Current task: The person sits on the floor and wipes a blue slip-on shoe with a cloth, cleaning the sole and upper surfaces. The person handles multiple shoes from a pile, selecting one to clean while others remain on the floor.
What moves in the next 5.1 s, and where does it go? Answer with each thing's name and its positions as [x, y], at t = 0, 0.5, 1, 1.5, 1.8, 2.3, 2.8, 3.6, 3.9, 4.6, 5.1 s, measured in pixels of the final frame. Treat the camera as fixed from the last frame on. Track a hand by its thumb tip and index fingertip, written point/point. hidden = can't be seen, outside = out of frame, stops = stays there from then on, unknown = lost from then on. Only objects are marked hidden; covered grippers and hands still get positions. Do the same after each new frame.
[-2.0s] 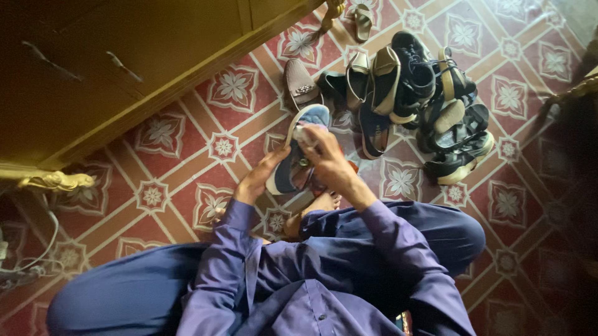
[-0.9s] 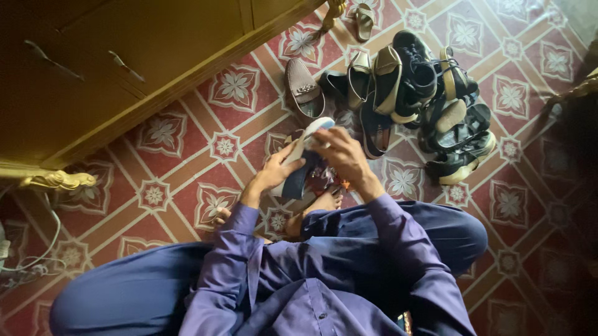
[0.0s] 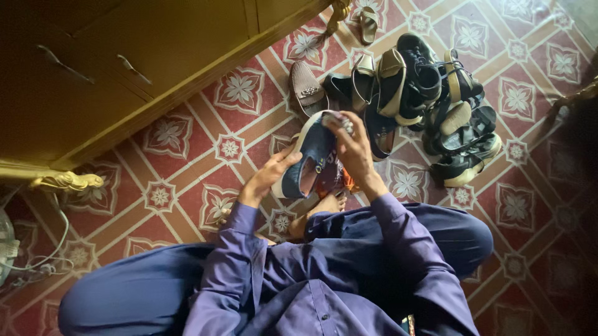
blue slip-on shoe with white sole: [306, 155] [293, 146] [304, 150] [292, 141] [300, 146] [313, 158] [301, 136] [275, 126] [271, 128] [269, 127] [287, 128]
maroon and white cloth: [335, 147] [323, 148] [341, 140] [324, 157] [326, 160] [365, 119] [329, 143] [320, 161] [309, 159] [319, 160] [304, 168]
left hand: [297, 157]/[303, 143] [279, 142]/[298, 145] [285, 152]/[298, 151] [263, 144]/[280, 136] [279, 144]/[307, 158] [282, 151]/[303, 159] [277, 142]/[293, 141] [264, 134]/[282, 132] [268, 135]/[285, 138] [276, 136]/[273, 123] [296, 154]/[275, 142]
right hand: [339, 137]/[328, 122] [328, 145]/[318, 138] [350, 129]/[339, 118] [319, 189]/[319, 182] [333, 155]/[337, 153] [369, 123]/[364, 113] [329, 152]/[332, 125] [326, 163]/[327, 145] [309, 171]/[311, 151] [330, 161]/[327, 140] [309, 190]/[302, 164]

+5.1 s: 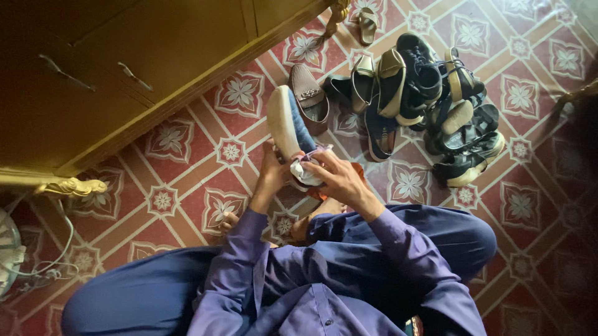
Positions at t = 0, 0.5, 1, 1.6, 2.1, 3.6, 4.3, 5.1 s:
blue slip-on shoe with white sole: [291, 131] [280, 132] [318, 121] [308, 129] [307, 146] [326, 131] [329, 134] [333, 139]
maroon and white cloth: [308, 171] [317, 168] [349, 152] [333, 170] [343, 167] [356, 147] [365, 144] [366, 139]
left hand: [300, 156]/[279, 145] [297, 154]/[275, 133] [322, 159]/[305, 107] [294, 151]/[287, 101] [279, 166]/[290, 135] [316, 198]/[329, 140] [319, 178]/[335, 145] [317, 185]/[336, 158]
right hand: [313, 193]/[306, 167] [327, 183]/[317, 159] [351, 155]/[339, 119] [334, 145]/[321, 127] [343, 148]/[336, 130] [353, 140]/[363, 123] [363, 117]/[369, 106] [368, 118]/[371, 102]

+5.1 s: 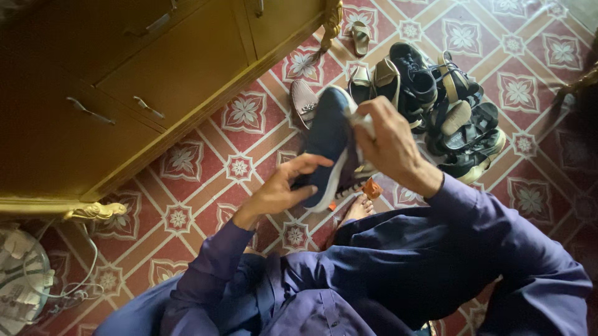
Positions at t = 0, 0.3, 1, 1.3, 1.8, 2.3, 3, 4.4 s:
blue slip-on shoe with white sole: [326, 147] [318, 138] [302, 127] [306, 129] [293, 121] [309, 129] [318, 122] [305, 146]
maroon and white cloth: [357, 145] [347, 141] [340, 143] [333, 157] [344, 182] [341, 186] [346, 183] [350, 131]
left hand: [315, 192]/[330, 165] [311, 183]/[323, 150] [304, 172]/[302, 124] [304, 172]/[304, 127] [291, 156]/[281, 110] [320, 175]/[298, 117] [316, 179]/[297, 126] [280, 138]/[308, 137]
right hand: [357, 125]/[358, 109] [350, 131]/[346, 119] [351, 121]/[345, 106] [331, 153]/[322, 139] [326, 153]/[327, 158] [323, 162]/[321, 173] [331, 160]/[322, 165] [365, 109]/[355, 86]

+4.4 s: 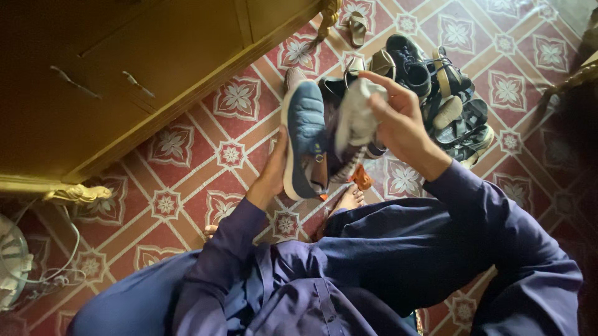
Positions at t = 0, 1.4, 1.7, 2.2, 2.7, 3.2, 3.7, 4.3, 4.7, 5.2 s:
blue slip-on shoe with white sole: [305, 140] [309, 157] [311, 156] [308, 157] stops
maroon and white cloth: [354, 126] [321, 134] [335, 130] [326, 137] [320, 139] [339, 124] [323, 134] [319, 141] [336, 122] [313, 150]
left hand: [280, 131]/[308, 131] [302, 139]/[303, 124] [307, 141]/[300, 123] [307, 142]/[302, 122] [303, 139]/[302, 119] [304, 139]/[305, 120] [299, 136]/[302, 117] [285, 134]/[309, 117] [298, 137]/[305, 118] [291, 133]/[303, 117]
right hand: [371, 104]/[360, 80] [335, 146]/[316, 132] [341, 132]/[327, 114] [336, 142]/[317, 128] [336, 150]/[315, 140] [352, 129]/[331, 107] [334, 141]/[312, 127] [329, 165]/[305, 149] [345, 127]/[324, 103] [326, 178]/[303, 165]

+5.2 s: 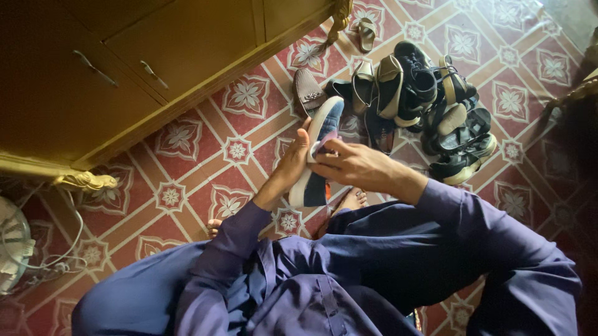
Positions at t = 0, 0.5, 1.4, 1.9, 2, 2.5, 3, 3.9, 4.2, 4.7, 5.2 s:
blue slip-on shoe with white sole: [314, 152] [320, 152] [313, 135] [292, 125] [290, 123] [271, 120] [272, 121] [296, 123] [282, 117] [270, 118] [268, 122]
maroon and white cloth: [322, 148] [346, 120] [347, 144] [337, 164] [336, 165] [328, 174] [325, 177] [317, 160] [310, 166] stops
left hand: [300, 131]/[312, 116] [315, 134]/[318, 119] [299, 132]/[323, 131] [259, 118]/[294, 113] [256, 115]/[289, 108] [237, 126]/[260, 114] [251, 141]/[243, 120] [306, 135]/[277, 108] [287, 130]/[262, 108] [245, 111]/[257, 106] [231, 112]/[261, 104]
right hand: [333, 177]/[311, 163] [354, 128]/[336, 97] [338, 141]/[327, 119] [332, 162]/[318, 141] [331, 165]/[317, 143] [325, 174]/[312, 159] [326, 172]/[319, 163] [339, 163]/[324, 146] [323, 171]/[298, 148] [325, 174]/[298, 155] [329, 174]/[304, 166]

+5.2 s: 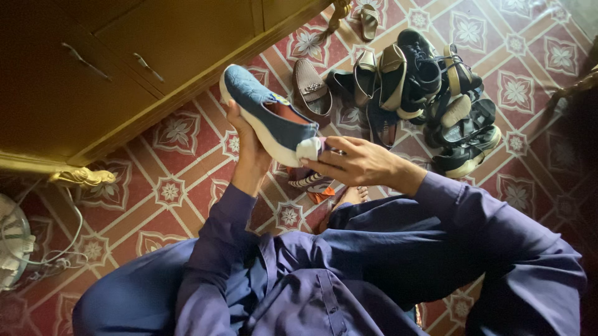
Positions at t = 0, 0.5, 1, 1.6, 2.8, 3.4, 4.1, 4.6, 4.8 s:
blue slip-on shoe with white sole: [269, 116] [279, 118] [305, 132] [302, 130] [341, 140] [321, 126] [308, 114] [286, 101] [278, 97]
maroon and white cloth: [310, 162] [336, 177] [341, 196] [339, 197] [359, 168] [363, 144] [329, 168] [328, 166] [330, 162]
left hand: [230, 106]/[261, 97] [244, 102]/[279, 98] [275, 109]/[308, 110] [270, 109]/[309, 112] [352, 221]/[364, 208] [326, 136]/[303, 102] [306, 123]/[288, 99] [266, 104]/[259, 85] [246, 99]/[256, 86]
right hand: [330, 169]/[305, 161] [341, 184]/[313, 141] [322, 203]/[321, 163] [323, 201]/[308, 161] [345, 140]/[341, 144] [380, 97]/[378, 86] [333, 157]/[322, 144] [342, 168]/[324, 155] [345, 167]/[327, 154]

